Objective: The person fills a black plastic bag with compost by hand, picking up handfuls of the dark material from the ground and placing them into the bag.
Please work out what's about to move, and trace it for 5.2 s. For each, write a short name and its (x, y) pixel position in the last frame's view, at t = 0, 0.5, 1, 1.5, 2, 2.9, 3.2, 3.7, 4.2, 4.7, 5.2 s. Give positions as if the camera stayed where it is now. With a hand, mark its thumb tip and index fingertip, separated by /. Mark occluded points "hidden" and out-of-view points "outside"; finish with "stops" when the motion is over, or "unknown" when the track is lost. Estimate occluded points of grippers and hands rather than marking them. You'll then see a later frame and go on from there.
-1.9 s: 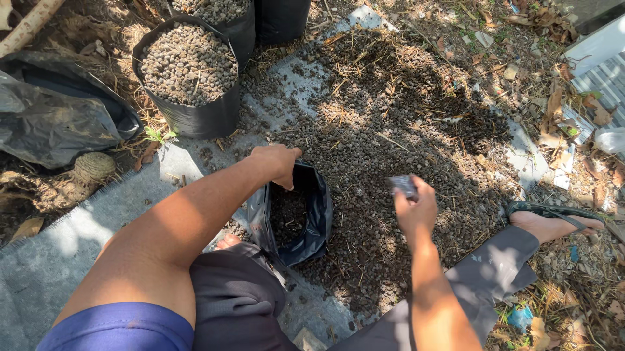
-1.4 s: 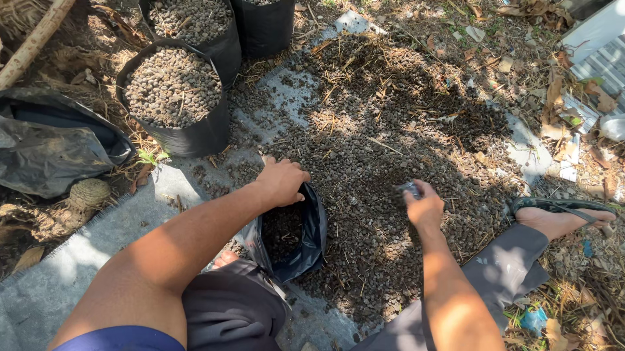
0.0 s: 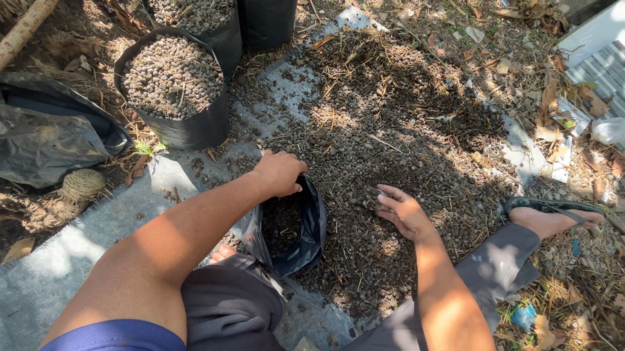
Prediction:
black plastic planting bag: (288, 226) (289, 222) (285, 223) (287, 222) (294, 218) (291, 214) (288, 212) (282, 217) (283, 221) (288, 221) (282, 225)
small clear plastic cup: (373, 198) (341, 209) (300, 225) (296, 273) (326, 274) (423, 193) (430, 177) (388, 175) (376, 183) (372, 190) (383, 200)
left hand: (298, 192)/(303, 171) (299, 188)/(301, 168) (293, 172)/(290, 171) (294, 173)/(288, 171) (295, 168)/(287, 167) (294, 237)/(289, 223) (286, 239)/(296, 213) (300, 236)/(287, 222) (313, 223)/(303, 215) (320, 224)/(332, 223) (310, 194)/(320, 162)
right hand: (380, 199)/(377, 189) (347, 207)/(346, 191) (297, 231)/(300, 201) (294, 285)/(289, 261) (319, 287)/(320, 269) (419, 191)/(434, 183) (422, 176)/(441, 169) (381, 178)/(391, 165) (373, 189)/(377, 177) (372, 196)/(371, 181) (391, 198)/(386, 188)

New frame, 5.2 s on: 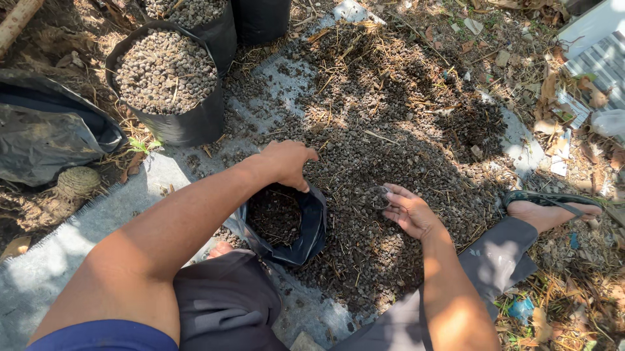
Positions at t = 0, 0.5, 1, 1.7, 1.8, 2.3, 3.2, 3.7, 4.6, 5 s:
small clear plastic cup: (382, 197) (328, 201) (317, 202) (410, 218) (422, 213) (430, 199) (382, 196) (382, 194) (375, 192) (370, 191)
left hand: (307, 190)/(318, 158) (308, 183)/(310, 177) (321, 178)/(322, 173) (248, 196)/(226, 172) (244, 203)/(235, 197) (260, 188)/(272, 157) (291, 178)/(287, 169) (302, 180)/(301, 175) (303, 178)/(301, 173) (299, 182)/(301, 169)
right hand: (389, 195)/(385, 184) (331, 206)/(338, 183) (312, 216)/(322, 196) (406, 219)/(424, 208) (415, 213)/(435, 203) (422, 200)/(433, 188) (374, 197)/(388, 187) (377, 197)/(386, 184) (370, 197)/(378, 186) (378, 193)/(379, 186)

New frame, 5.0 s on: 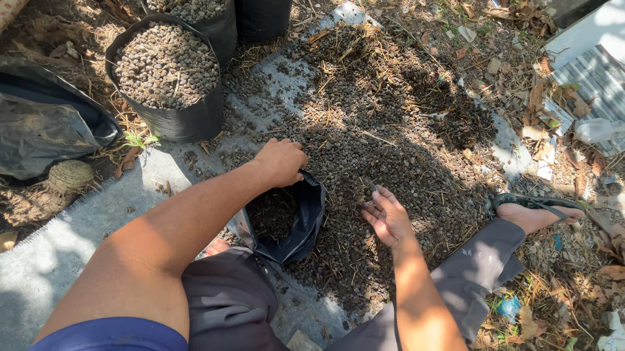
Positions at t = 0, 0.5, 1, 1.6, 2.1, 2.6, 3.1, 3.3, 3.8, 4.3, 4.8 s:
small clear plastic cup: (368, 192) (309, 208) (362, 190) (398, 185) (375, 191) (372, 195) (320, 200) (305, 202) (395, 209) (441, 231) (394, 212)
right hand: (376, 194)/(377, 187) (308, 217)/(313, 195) (359, 196)/(374, 178) (395, 185)/(407, 175) (374, 185)/(372, 180) (386, 190)/(375, 188) (332, 199)/(330, 184) (300, 213)/(302, 189) (395, 207)/(408, 193) (440, 233)/(447, 224) (393, 212)/(396, 203)

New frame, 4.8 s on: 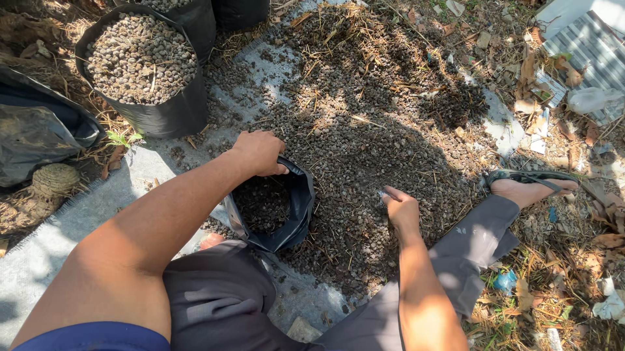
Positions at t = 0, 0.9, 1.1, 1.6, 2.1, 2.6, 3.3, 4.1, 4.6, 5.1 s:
black plastic planting bag: (270, 205) (270, 207) (265, 208) (271, 206) (273, 197) (270, 198) (274, 199) (274, 198) (271, 198) (270, 192)
small clear plastic cup: (385, 196) (344, 189) (303, 190) (259, 205) (283, 202) (326, 178) (380, 163) (360, 181) (321, 181) (274, 198)
left hand: (285, 175)/(278, 156) (285, 176)/(276, 157) (286, 173)/(270, 157) (292, 160)/(268, 152) (295, 157)/(270, 150) (294, 164)/(268, 154) (287, 167)/(270, 150) (289, 167)/(271, 153) (278, 166)/(272, 149) (273, 155)/(266, 145)
right hand: (384, 195)/(387, 187) (363, 187)/(353, 176) (321, 185)/(316, 171) (258, 214)/(252, 196) (282, 207)/(280, 191) (337, 175)/(338, 162) (385, 156)/(389, 153) (363, 181)/(362, 175) (340, 176)/(337, 169) (270, 207)/(272, 189)

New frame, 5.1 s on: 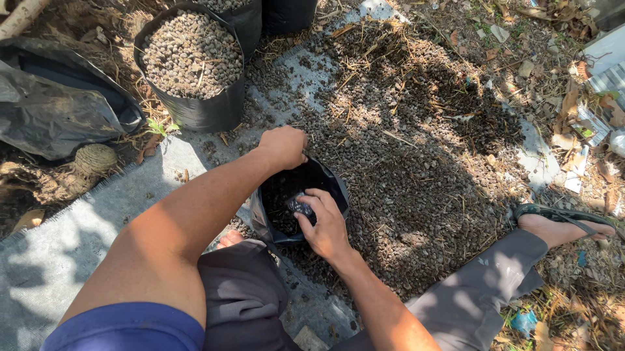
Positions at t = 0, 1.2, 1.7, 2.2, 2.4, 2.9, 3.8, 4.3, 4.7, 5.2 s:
small clear plastic cup: (302, 207) (305, 167) (333, 202) (452, 202) (446, 206) (448, 210) (406, 203) (399, 207) (374, 198) (310, 176)
left hand: (304, 163)/(299, 152) (262, 237)/(251, 242) (288, 185)/(259, 176) (304, 169)/(316, 142) (296, 183)/(313, 155) (333, 163)/(332, 168) (334, 217)/(311, 195) (348, 165)/(338, 158) (293, 183)/(276, 160) (272, 164)/(274, 154)
right hand: (297, 215)/(301, 197) (300, 163)/(302, 152) (332, 210)/(335, 194) (453, 201)/(461, 190) (444, 204)/(452, 194) (441, 207)/(453, 206) (400, 201)/(409, 198) (401, 201)/(400, 198) (391, 201)/(388, 191) (303, 184)/(310, 163)

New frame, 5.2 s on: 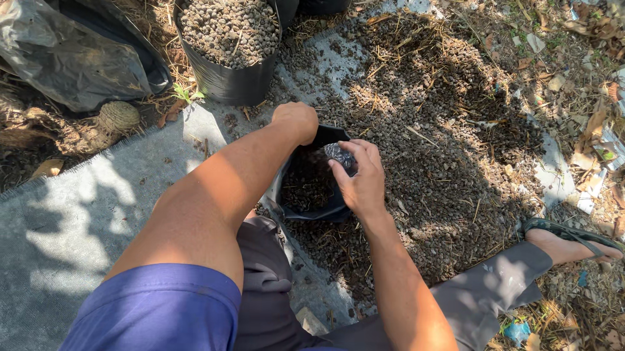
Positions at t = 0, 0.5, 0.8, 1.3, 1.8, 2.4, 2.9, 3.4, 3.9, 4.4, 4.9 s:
small clear plastic cup: (339, 156) (437, 185) (446, 196) (404, 191) (404, 197) (359, 166) (400, 170) (464, 251) (419, 230) (395, 209) (395, 203)
left hand: (298, 140)/(301, 131) (300, 129)/(301, 118) (336, 155)/(345, 134) (343, 151)/(345, 137) (339, 152)/(343, 136) (338, 142)/(335, 130) stops
right hand: (331, 163)/(341, 143) (441, 185)/(454, 184) (448, 191)/(461, 193) (408, 185)/(410, 182) (420, 196)/(413, 191) (368, 167)/(375, 157) (395, 177)/(414, 165) (472, 247)/(485, 249) (427, 223)/(433, 223) (402, 201)/(403, 200) (410, 198)/(405, 197)

